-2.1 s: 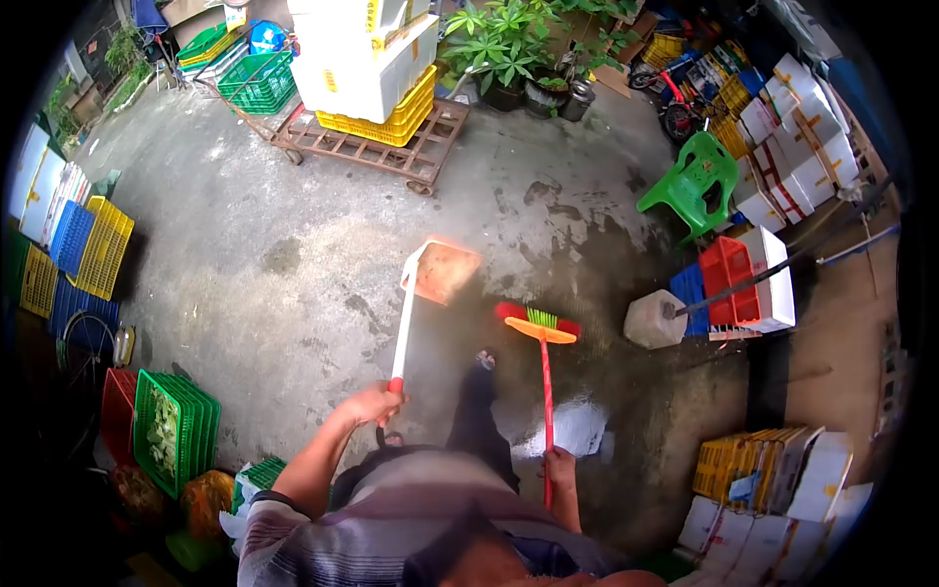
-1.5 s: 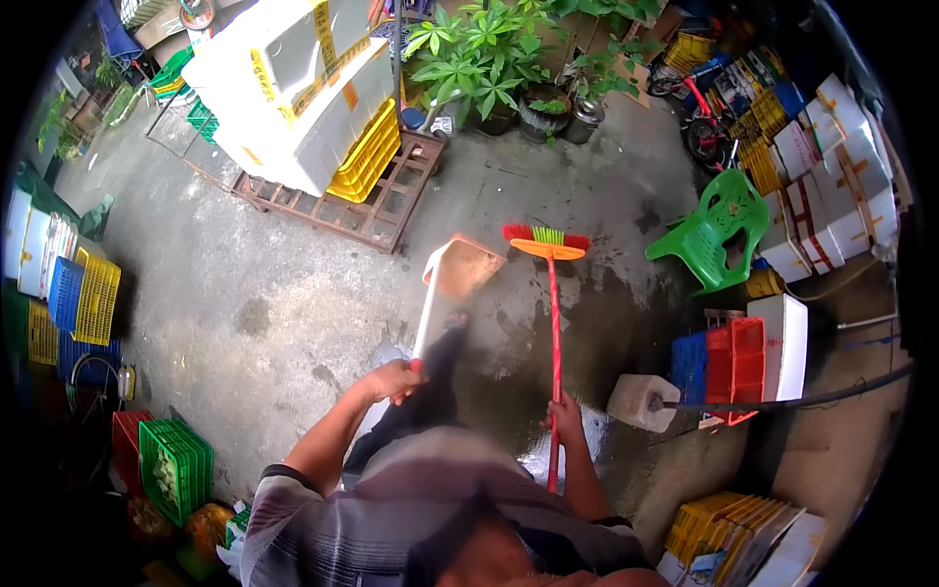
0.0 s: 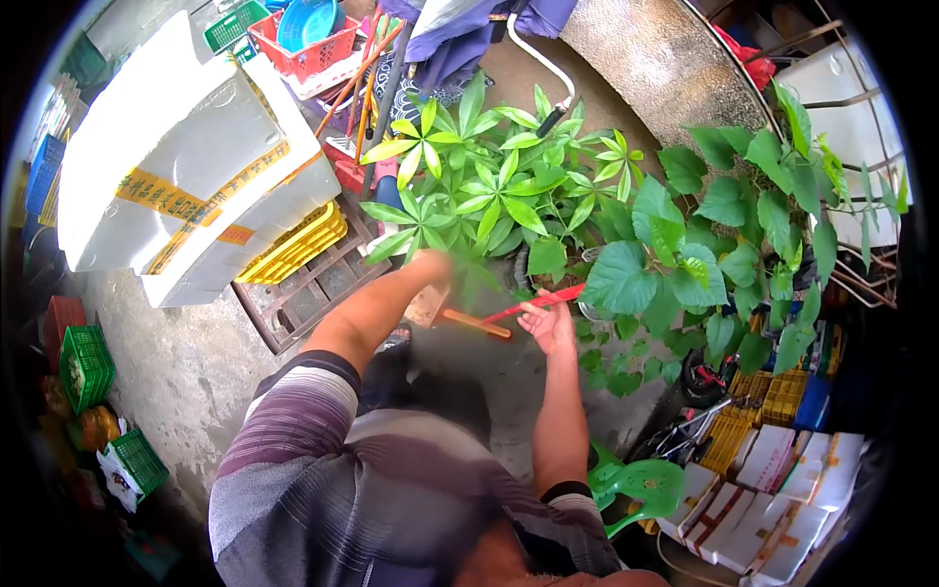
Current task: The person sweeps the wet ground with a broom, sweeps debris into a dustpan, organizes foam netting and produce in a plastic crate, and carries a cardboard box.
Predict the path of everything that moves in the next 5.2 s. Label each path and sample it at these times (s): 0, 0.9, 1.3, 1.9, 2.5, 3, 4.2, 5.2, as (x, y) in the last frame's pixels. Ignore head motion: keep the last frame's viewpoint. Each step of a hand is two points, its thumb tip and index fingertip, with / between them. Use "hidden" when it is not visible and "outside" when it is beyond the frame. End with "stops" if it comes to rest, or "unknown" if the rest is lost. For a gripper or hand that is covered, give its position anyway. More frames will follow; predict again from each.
red broom with orange head: (496, 318) (519, 255) (506, 261) (472, 301) hidden hidden hidden hidden
orange dustpan with long white handle: (425, 302) (400, 277) (397, 291) (376, 316) (376, 316) hidden hidden hidden
left hand: (438, 290)/(438, 275) (439, 240)/(428, 237) (453, 241)/(447, 238) (352, 357)/(348, 356) unknown
right hand: (557, 295)/(542, 293) (601, 190)/(606, 198) (544, 268)/(544, 266) (463, 326)/(468, 328) (230, 397)/(233, 386) (268, 320)/(274, 310) (138, 394)/(143, 389) (105, 454)/(105, 448)

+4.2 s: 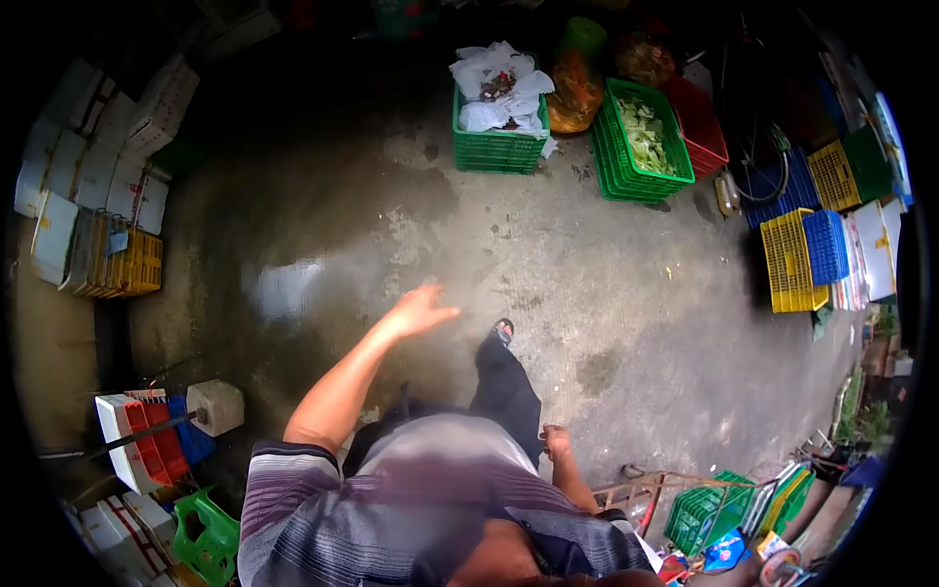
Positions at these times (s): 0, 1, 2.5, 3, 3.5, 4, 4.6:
white foam net sleeve: (549, 147) (549, 147) (549, 147) (549, 147) (555, 132) (562, 114) (530, 110)
left hand: (454, 313)/(439, 286) (468, 96)/(463, 102) (491, 87)/(480, 88) (534, 126)/(532, 122) (532, 130)/(525, 136) (534, 114)/(526, 114) (531, 114)/(529, 108)
right hand: (545, 426)/(543, 428) (543, 128)/(549, 129) (516, 108)/(525, 110) (552, 129)/(555, 127) (534, 141)/(539, 139) (560, 112)/(562, 112) (545, 126)/(545, 124)

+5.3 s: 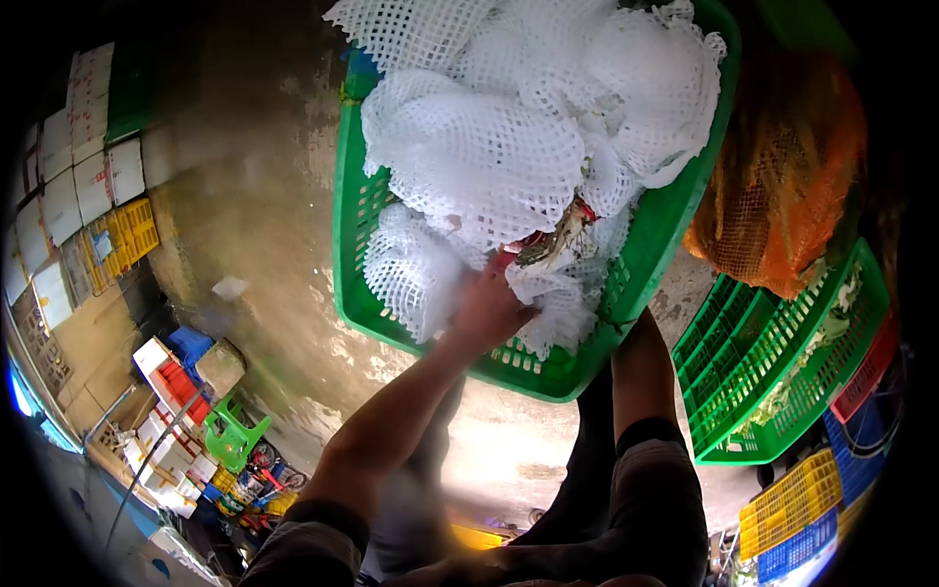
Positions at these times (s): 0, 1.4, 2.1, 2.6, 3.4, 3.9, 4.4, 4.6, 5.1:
white foam net sleeve: (558, 308) (528, 338) stops
left hand: (538, 308)/(536, 270) (295, 464)/(304, 457) (318, 530)/(334, 528) (299, 548)/(309, 528) (170, 459)/(180, 452) (175, 480)/(183, 466) (183, 493)/(189, 480) (189, 493)/(197, 481) (195, 490)/(204, 478)
right hand: (616, 223)/(622, 226) (533, 485)/(529, 467) (554, 475)/(567, 476) (554, 571)/(565, 556) (422, 543)/(426, 527) (519, 564)/(553, 546) (666, 576)/(704, 562) (626, 563)/(659, 547) (584, 539)/(617, 515)

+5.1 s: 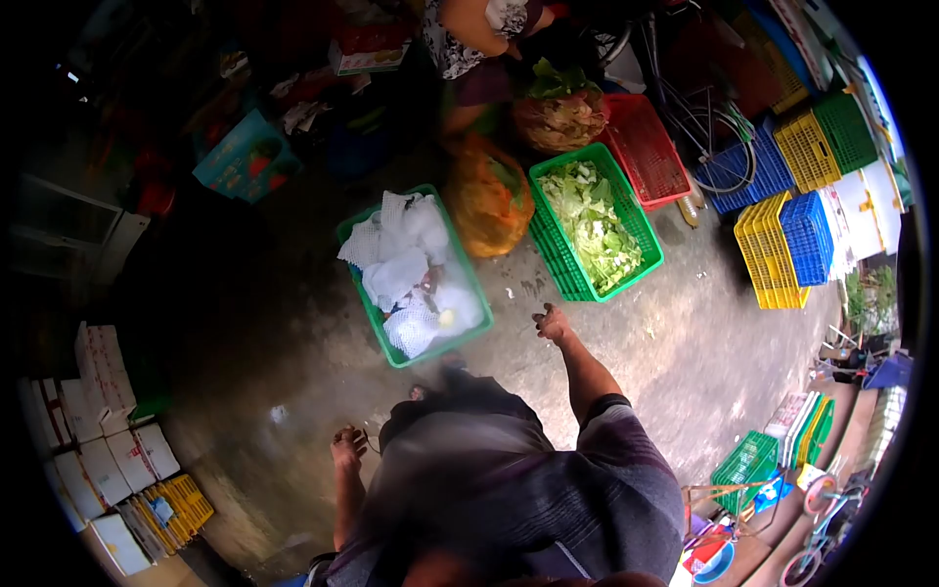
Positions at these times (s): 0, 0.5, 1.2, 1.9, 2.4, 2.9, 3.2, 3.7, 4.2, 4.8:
teal cardboard box: (245, 151) (245, 151) (245, 151) (245, 151) (245, 151) (245, 151) (246, 142) (229, 141) (235, 132) (217, 112)
left hand: (348, 426)/(352, 428) (348, 435)/(352, 437) (299, 437)/(306, 441) (241, 397)/(250, 402) (196, 286)/(200, 292) (195, 170)/(186, 185) (208, 168)/(204, 179) (197, 171)/(198, 176) (201, 171)/(201, 178) (195, 139)/(194, 145)
right hand: (531, 324)/(535, 310) (444, 310)/(435, 296) (108, 405)/(107, 404) (267, 272)/(274, 261) (284, 176)/(287, 179) (260, 136)/(277, 125) (254, 119)/(268, 111) (238, 121)/(249, 117) (250, 123)/(264, 117) (237, 139)/(249, 140)

